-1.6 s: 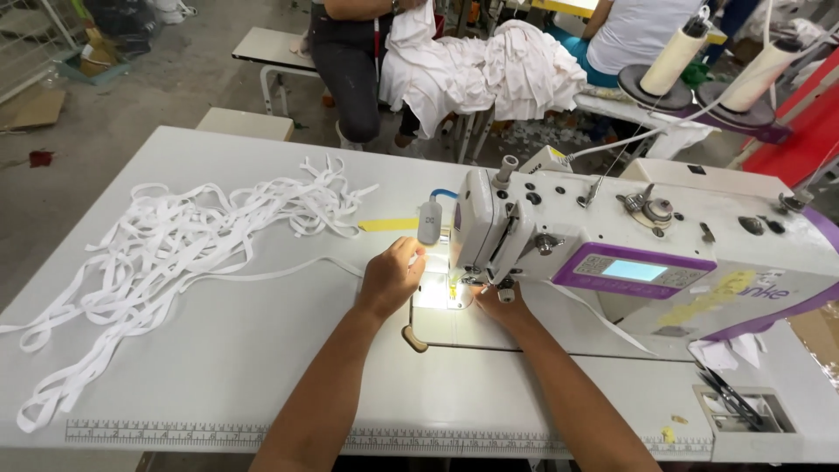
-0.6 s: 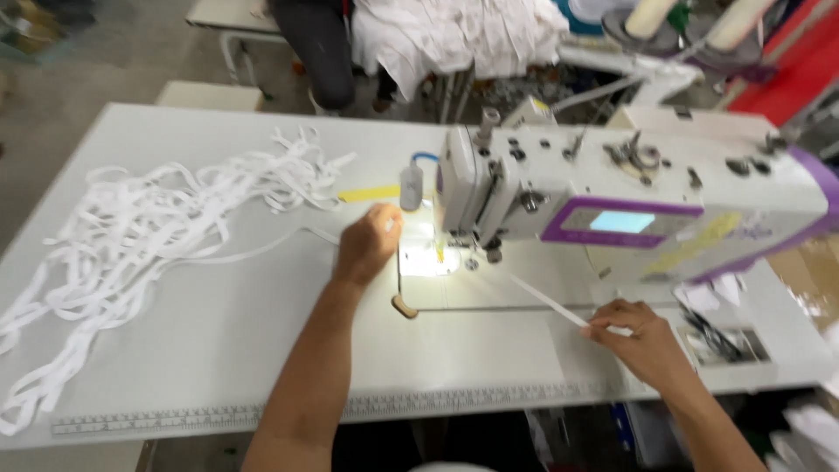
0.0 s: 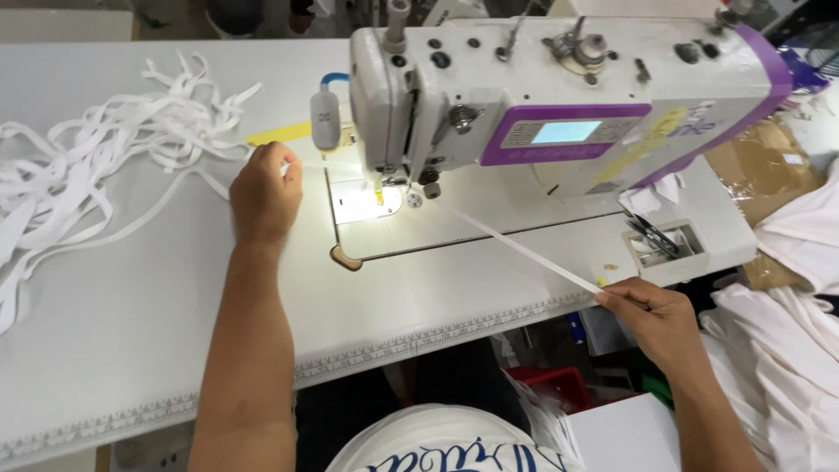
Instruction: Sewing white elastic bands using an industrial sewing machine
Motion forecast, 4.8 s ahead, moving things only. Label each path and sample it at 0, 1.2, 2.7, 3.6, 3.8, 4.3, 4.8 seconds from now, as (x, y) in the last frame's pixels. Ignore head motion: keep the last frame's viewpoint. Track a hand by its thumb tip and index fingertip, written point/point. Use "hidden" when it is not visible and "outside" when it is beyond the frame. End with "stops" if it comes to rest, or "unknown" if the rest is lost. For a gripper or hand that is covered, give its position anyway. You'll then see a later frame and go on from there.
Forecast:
white elastic band: (505, 240) (415, 260) (426, 265) stops
left hand: (290, 167)/(289, 168) (480, 302)/(478, 297) (493, 313)/(491, 321) (487, 312)/(489, 322) (494, 317)/(499, 327) (506, 325)/(513, 327) (497, 318)/(502, 324)
right hand: (600, 298)/(597, 297) (492, 291)/(488, 293) (514, 307)/(509, 308) (519, 326)/(503, 312) (513, 319)/(506, 313) (504, 320)/(510, 320) (504, 317)/(502, 311)

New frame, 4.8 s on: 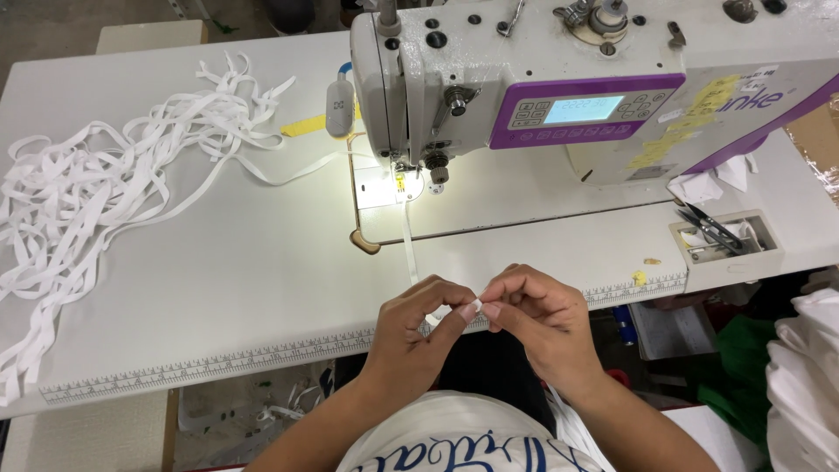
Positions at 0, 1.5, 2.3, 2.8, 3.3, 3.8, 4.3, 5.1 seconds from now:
white elastic band: (409, 249) (407, 246) (399, 242) (406, 234) (459, 244) (447, 251) (442, 252) (439, 252)
left hand: (473, 307)/(479, 313) (452, 304)/(465, 309) (450, 292)/(456, 291) (439, 284)/(446, 277) (447, 301)/(444, 308) (443, 295)/(443, 296) stops
right hand: (485, 307)/(483, 301) (471, 315)/(467, 308) (462, 297)/(461, 284) (454, 284)/(445, 283) (459, 299)/(465, 306) (454, 295)/(454, 294) (458, 296)/(455, 288) (450, 296)/(453, 304)

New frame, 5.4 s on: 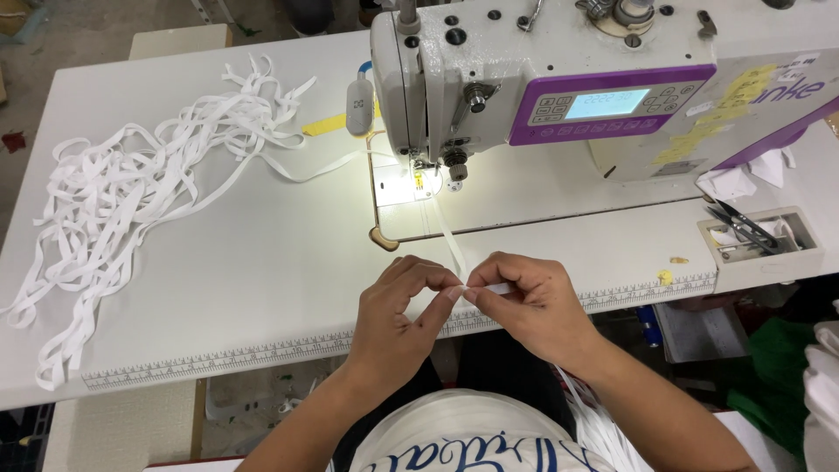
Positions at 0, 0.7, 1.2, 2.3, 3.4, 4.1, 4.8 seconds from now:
white elastic band: (454, 246) (441, 247) (441, 251) (507, 195) (501, 186) hidden hidden
left hand: (457, 290)/(458, 291) (453, 286)/(457, 292) (437, 289)/(439, 288) (407, 204)/(404, 197) (390, 196)/(401, 180) (372, 210)/(395, 194) (378, 197)/(392, 203)
right hand: (466, 291)/(469, 299) (477, 281)/(469, 291) (475, 284)/(467, 291) (435, 219)/(417, 207) (433, 219)/(412, 205) (431, 212)/(448, 227) (440, 206)/(454, 222)

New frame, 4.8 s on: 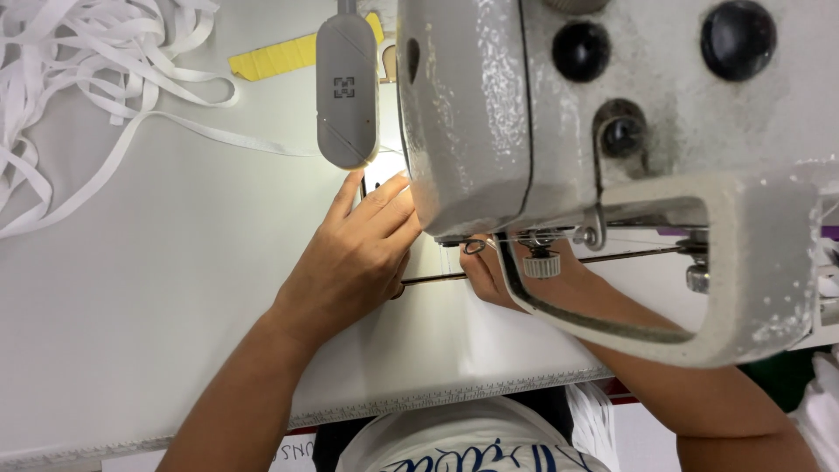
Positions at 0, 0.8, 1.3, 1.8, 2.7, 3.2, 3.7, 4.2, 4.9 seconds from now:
white elastic band: hidden (591, 216) hidden hidden (595, 201) (602, 209) (489, 432) outside outside
left hand: (383, 223)/(406, 232) (371, 229)/(393, 250) (362, 227)/(395, 241) (366, 227)/(391, 244) (387, 190)/(400, 185) (422, 212)/(419, 212) (442, 467)/(463, 437) outside outside
right hand: (484, 238)/(501, 261) (488, 226)/(508, 228) (490, 230)/(501, 238) (474, 233)/(482, 241) (457, 260)/(433, 235) (463, 264)/(444, 244) (486, 421)/(477, 434) outside outside

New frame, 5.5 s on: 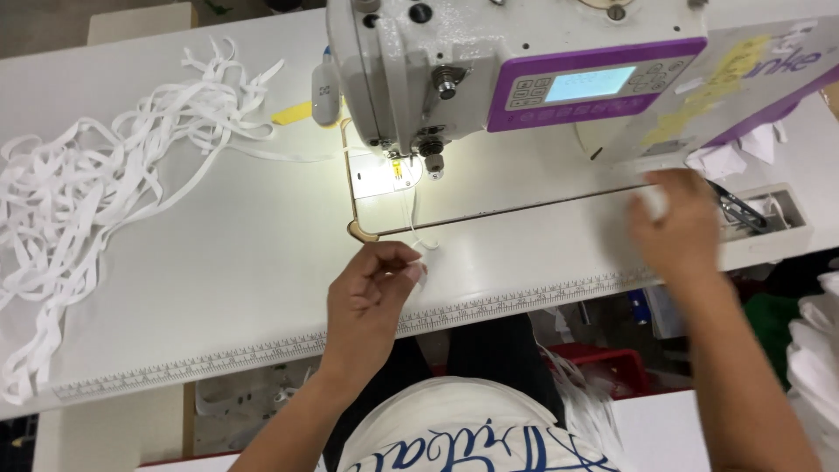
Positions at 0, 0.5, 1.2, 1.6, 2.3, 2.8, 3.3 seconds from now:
white elastic band: (419, 241) (411, 239) (407, 243) (421, 228) (468, 224) (608, 216) (608, 206)
black thread snips: (738, 210) (738, 210) (720, 209) hidden hidden hidden hidden
left hand: (414, 270)/(416, 261) (421, 266)/(421, 256) (405, 264)/(402, 253) (433, 265)/(427, 253) (471, 264)/(475, 255) (649, 258)/(648, 250) (627, 267)/(615, 262)
right hand: (635, 201)/(641, 179) (727, 201)/(715, 190) (743, 219)/(739, 196) (689, 219)/(681, 212) (766, 305)/(760, 292) (653, 343)/(656, 335) (535, 341)/(526, 350)

